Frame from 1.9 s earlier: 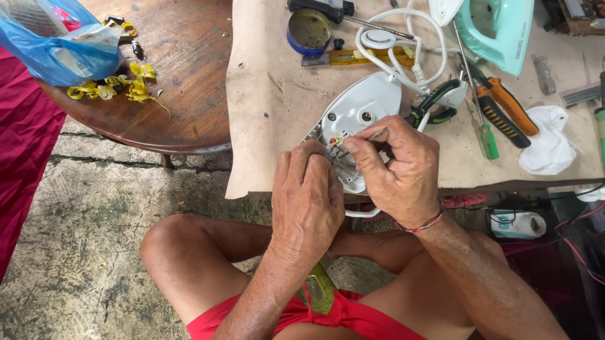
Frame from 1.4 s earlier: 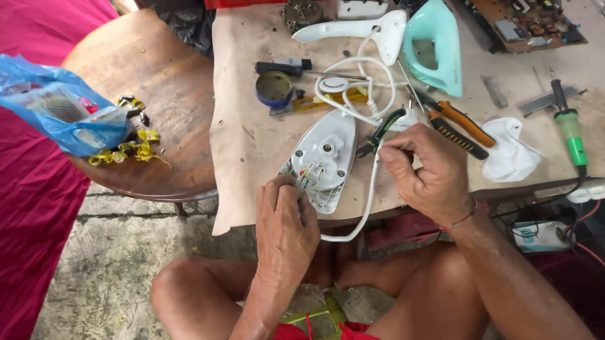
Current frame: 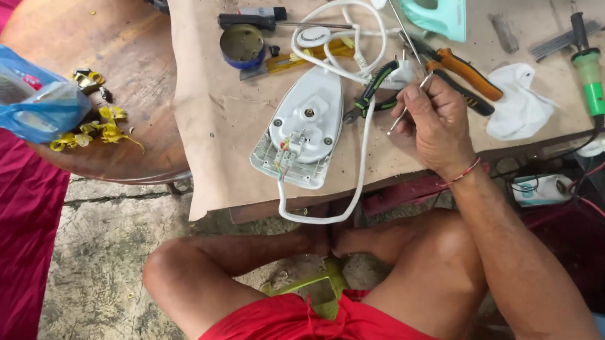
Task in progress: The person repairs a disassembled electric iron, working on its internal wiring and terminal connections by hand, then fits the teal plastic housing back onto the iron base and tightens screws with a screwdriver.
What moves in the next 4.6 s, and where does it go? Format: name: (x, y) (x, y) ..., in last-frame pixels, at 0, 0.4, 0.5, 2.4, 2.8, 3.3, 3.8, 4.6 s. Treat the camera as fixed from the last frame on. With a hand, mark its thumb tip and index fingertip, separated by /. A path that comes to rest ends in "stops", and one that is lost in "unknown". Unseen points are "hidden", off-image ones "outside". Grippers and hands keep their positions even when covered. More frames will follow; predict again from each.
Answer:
white iron base: (302, 128) (302, 128) (302, 128) (302, 128) (302, 128) (302, 128) (297, 128) (287, 125)
small thin metal screwdriver: (409, 105) (412, 103) (422, 103) (410, 104) (410, 107) (411, 105) (410, 107) (405, 103)
right hand: (409, 85)/(401, 100) (416, 80)/(399, 93) (420, 78)/(400, 90) (412, 88)/(401, 99) (413, 90)/(403, 101) (410, 93)/(401, 105) (409, 94)/(402, 105) (404, 91)/(397, 102)

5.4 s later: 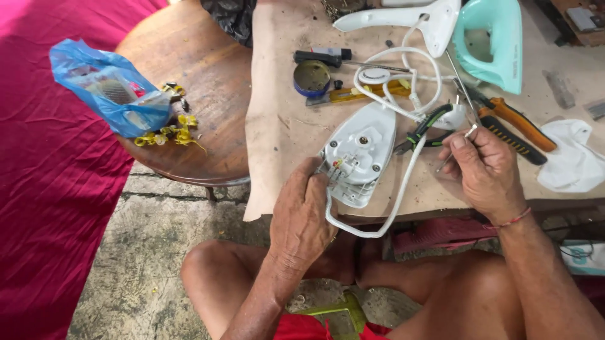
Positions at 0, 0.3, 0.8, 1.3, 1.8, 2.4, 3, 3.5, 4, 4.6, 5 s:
white iron base: (357, 154) (358, 153) (357, 155) (358, 156) (356, 156) (356, 157) (355, 161) (353, 162) (352, 165) stops
left hand: (333, 195)/(323, 178) (327, 198)/(328, 174) (324, 193)/(330, 181) (322, 202)/(327, 183) (320, 188)/(327, 181) (324, 195)/(327, 186) (330, 197)/(330, 194) (327, 201)/(329, 198) (330, 206)/(323, 205) (331, 210)/(324, 207) (328, 211)/(326, 207)

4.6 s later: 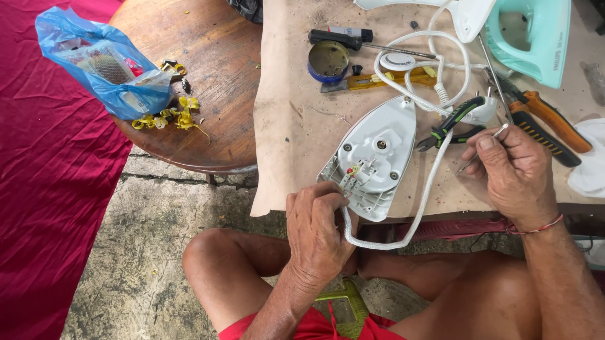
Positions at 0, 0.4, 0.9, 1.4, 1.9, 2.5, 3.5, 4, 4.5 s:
left hand: (347, 204)/(341, 201) (344, 205)/(343, 201) (344, 202)/(342, 200) (352, 199)/(350, 190) (349, 197)/(345, 197) (346, 197)/(342, 200) (338, 199)/(352, 192) (377, 229)/(343, 208) (337, 217)/(339, 203)

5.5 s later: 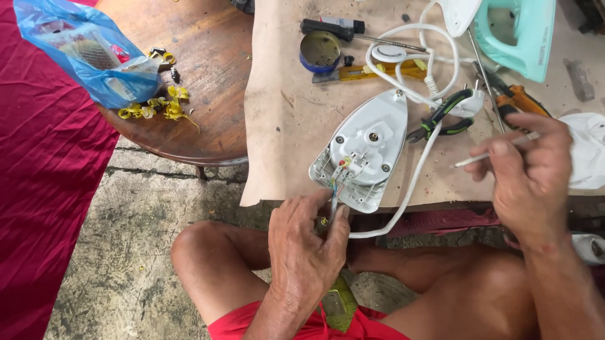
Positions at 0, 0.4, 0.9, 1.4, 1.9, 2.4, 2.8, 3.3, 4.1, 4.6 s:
small thin metal screwdriver: (493, 150) (381, 204) (352, 190) (345, 192) (365, 211) (359, 238) (357, 231) (361, 228) (379, 199) (376, 206)
white power cord with plug: (438, 127) (433, 130) (421, 131) (424, 131) stops
left hand: (344, 209)/(331, 192) (342, 208)/(331, 193) (330, 206)/(331, 194) (331, 209)/(332, 195) (334, 212)/(335, 197) (328, 210)/(336, 201) (329, 212)/(335, 199) (335, 212)/(331, 206) (335, 207)/(329, 204) (325, 199)/(320, 202)
right hand: (497, 140)/(515, 124) (393, 208)/(383, 200) (371, 196)/(357, 186) (357, 198)/(345, 187) (378, 220)/(370, 208) (358, 247)/(358, 230) (358, 244)/(352, 226) (367, 243)/(364, 227) (408, 227)/(402, 210) (403, 228)/(396, 213)

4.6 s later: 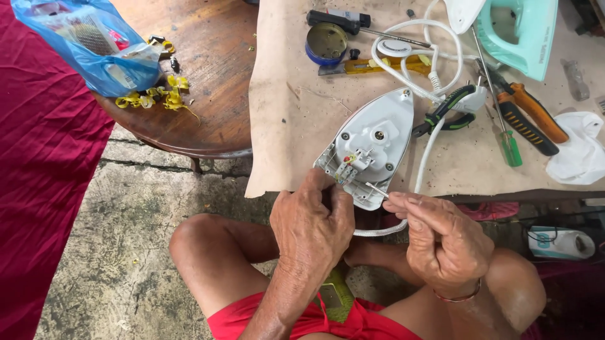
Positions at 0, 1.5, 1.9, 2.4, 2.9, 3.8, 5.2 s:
white iron base: (369, 148) (370, 140) (362, 141) (357, 142) (361, 139) (367, 135) (361, 127)
small thin metal screwdriver: (388, 195) (382, 155) (380, 156) (378, 158) (377, 158) (421, 149) (366, 155)
white power cord with plug: (441, 123) (441, 120) (428, 120) (420, 120) (426, 118) (433, 108) (424, 106)
left hand: (335, 189)/(330, 192) (330, 209)/(350, 192) (332, 199)/(344, 188) (326, 201)/(337, 187) (330, 197)/(340, 182) (335, 189)/(345, 182) (333, 189)/(341, 179)
right hand: (415, 217)/(407, 202) (398, 151)/(390, 143) (394, 148)/(389, 144) (393, 150)/(389, 145) (393, 149)/(386, 146) (413, 153)/(431, 134) (359, 164)/(365, 146)

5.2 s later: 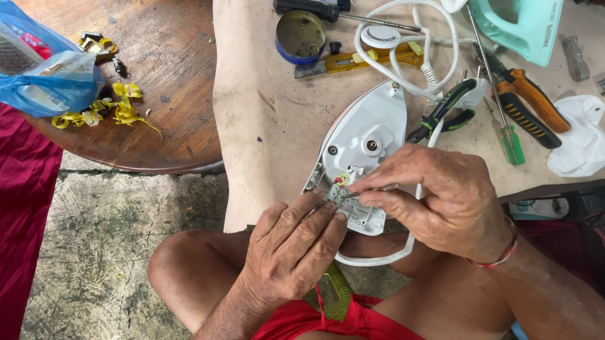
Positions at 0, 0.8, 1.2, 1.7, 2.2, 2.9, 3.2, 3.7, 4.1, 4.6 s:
left hand: (333, 234)/(342, 217) (339, 233)/(347, 218) (336, 236)/(349, 218) (338, 236)/(349, 219) (341, 234)/(349, 217) (344, 228)/(351, 219) (347, 229)/(353, 218) (349, 227)/(354, 218) (336, 261)/(345, 246) (453, 308)/(424, 315)
right hand: (363, 201)/(369, 181) (363, 192)/(362, 177) (354, 200)/(362, 183) (368, 194)/(366, 183) (372, 199)/(356, 193) (361, 183)/(366, 178) (372, 195)/(354, 189) (368, 183)/(366, 179) (587, 226)/(574, 239) (539, 275)/(526, 266)

